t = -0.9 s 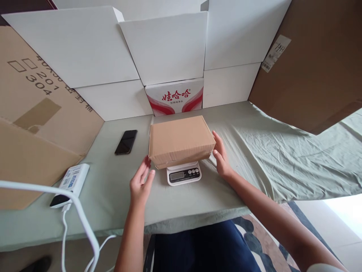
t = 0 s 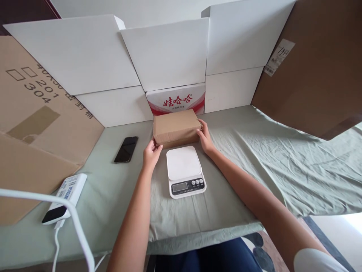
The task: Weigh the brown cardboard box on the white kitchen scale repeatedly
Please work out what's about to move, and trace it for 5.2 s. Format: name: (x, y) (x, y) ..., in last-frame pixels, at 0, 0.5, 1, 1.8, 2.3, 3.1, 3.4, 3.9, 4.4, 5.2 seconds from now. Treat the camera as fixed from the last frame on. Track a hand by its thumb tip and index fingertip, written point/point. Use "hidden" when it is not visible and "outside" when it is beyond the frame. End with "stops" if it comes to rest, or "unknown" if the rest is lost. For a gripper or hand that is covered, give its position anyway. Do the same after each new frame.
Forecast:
small brown cardboard box: (176, 128) (177, 129) (177, 128) (181, 143) (181, 149) (181, 150) (181, 150) (178, 127) stops
left hand: (162, 144)/(155, 135) (139, 141)/(129, 135) (162, 147)/(159, 138) (155, 172)/(151, 162) (157, 180)/(152, 170) (153, 178)/(145, 166) (157, 178)/(153, 168) (163, 141)/(157, 135) (153, 141)/(147, 135) (157, 141)/(154, 136)
right hand: (197, 128)/(199, 119) (219, 122)/(222, 115) (198, 130)/(198, 120) (209, 159)/(213, 136) (211, 162)/(211, 141) (216, 158)/(213, 140) (213, 160)/(212, 140) (200, 128)/(201, 116) (204, 126)/(207, 118) (200, 130)/(200, 120)

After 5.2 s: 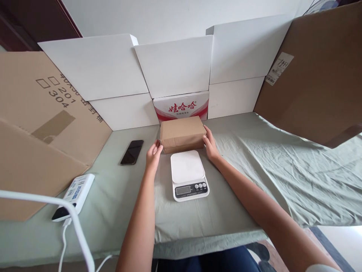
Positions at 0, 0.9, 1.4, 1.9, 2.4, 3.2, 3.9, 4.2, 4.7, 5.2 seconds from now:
small brown cardboard box: (182, 134) (182, 143) (187, 155) (186, 154) (186, 155) (179, 130) (180, 134) (180, 134) (181, 131) (187, 150)
left hand: (162, 145)/(159, 140) (164, 171)/(160, 161) (165, 182)/(159, 171) (164, 181)/(156, 168) (148, 182)/(133, 170) (167, 149)/(162, 140) (136, 146)/(126, 143) (150, 144)/(146, 139) (162, 149)/(159, 140) (164, 178)/(160, 165)
right hand: (204, 135)/(204, 126) (209, 160)/(215, 137) (214, 167)/(218, 144) (216, 165)/(220, 143) (228, 156)/(229, 140) (205, 132)/(204, 120) (223, 128)/(220, 123) (206, 132)/(203, 126) (205, 136)/(207, 120) (216, 163)/(218, 141)

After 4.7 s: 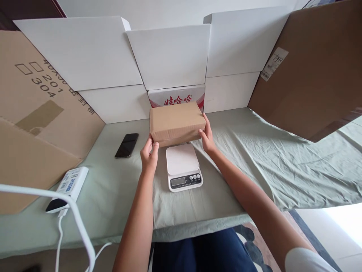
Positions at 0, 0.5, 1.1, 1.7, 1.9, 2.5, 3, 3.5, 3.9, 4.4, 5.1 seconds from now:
small brown cardboard box: (176, 124) (182, 143) (182, 146) (181, 145) (181, 146) (181, 146) (175, 126) (175, 128) (175, 128) (175, 128) (183, 146)
left hand: (158, 142)/(154, 133) (159, 170)/(155, 158) (131, 175)/(134, 158) (145, 171)/(152, 160) (145, 172)/(152, 160) (149, 171)/(155, 163) (152, 137)/(156, 138) (131, 139)/(137, 134) (147, 137)/(153, 135) (151, 138)/(155, 136) (151, 180)/(155, 162)
right hand: (199, 129)/(203, 114) (209, 155)/(212, 134) (224, 143)/(225, 131) (216, 150)/(210, 136) (216, 151)/(210, 136) (211, 152)/(209, 135) (198, 126)/(197, 115) (212, 122)/(214, 115) (199, 127)/(196, 120) (198, 128)/(195, 120) (212, 159)/(212, 138)

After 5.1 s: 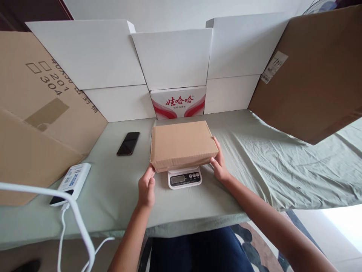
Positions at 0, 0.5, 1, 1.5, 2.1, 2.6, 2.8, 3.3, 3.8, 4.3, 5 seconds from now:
small brown cardboard box: (183, 145) (183, 146) (183, 146) (183, 146) (183, 146) (183, 146) (183, 146) (184, 144) (178, 121) (180, 127) (180, 127)
left hand: (152, 176)/(157, 160) (153, 174)/(156, 159) (147, 173)/(149, 157) (145, 173)/(147, 158) (151, 174)/(156, 162) (151, 174)/(156, 161) (152, 174)/(156, 160) (152, 170)/(156, 157) (157, 135)/(160, 134) (159, 137)/(163, 137) (155, 136)/(159, 133)
right hand: (211, 158)/(212, 137) (211, 156)/(211, 137) (215, 152)/(216, 135) (217, 151)/(213, 137) (216, 152)/(210, 137) (215, 152)/(210, 138) (215, 153)/(210, 138) (213, 151)/(213, 133) (199, 126)/(200, 114) (201, 126)/(200, 118) (203, 127)/(202, 119)

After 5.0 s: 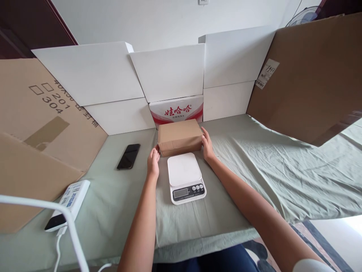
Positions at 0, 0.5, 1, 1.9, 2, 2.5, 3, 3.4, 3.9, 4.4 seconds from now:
small brown cardboard box: (180, 137) (180, 137) (177, 133) (182, 156) stops
right hand: (202, 135)/(201, 128) (201, 136)/(200, 128) (201, 141)/(203, 127) (210, 163)/(209, 144) (210, 163)/(209, 144) (214, 161)/(211, 143) (218, 155)/(212, 143) (218, 155)/(209, 144) (218, 155)/(208, 144) unknown

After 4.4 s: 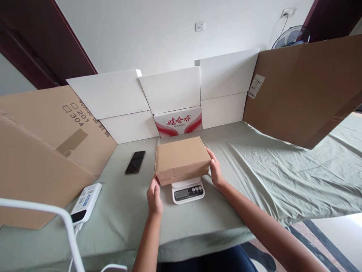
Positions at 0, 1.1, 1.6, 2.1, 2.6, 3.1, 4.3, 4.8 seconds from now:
small brown cardboard box: (182, 160) (179, 144) (179, 144) (179, 142) (185, 163) (185, 162) (179, 144) (179, 145)
left hand: (156, 184)/(159, 173) (157, 154)/(162, 153) (158, 154)/(162, 153) unknown

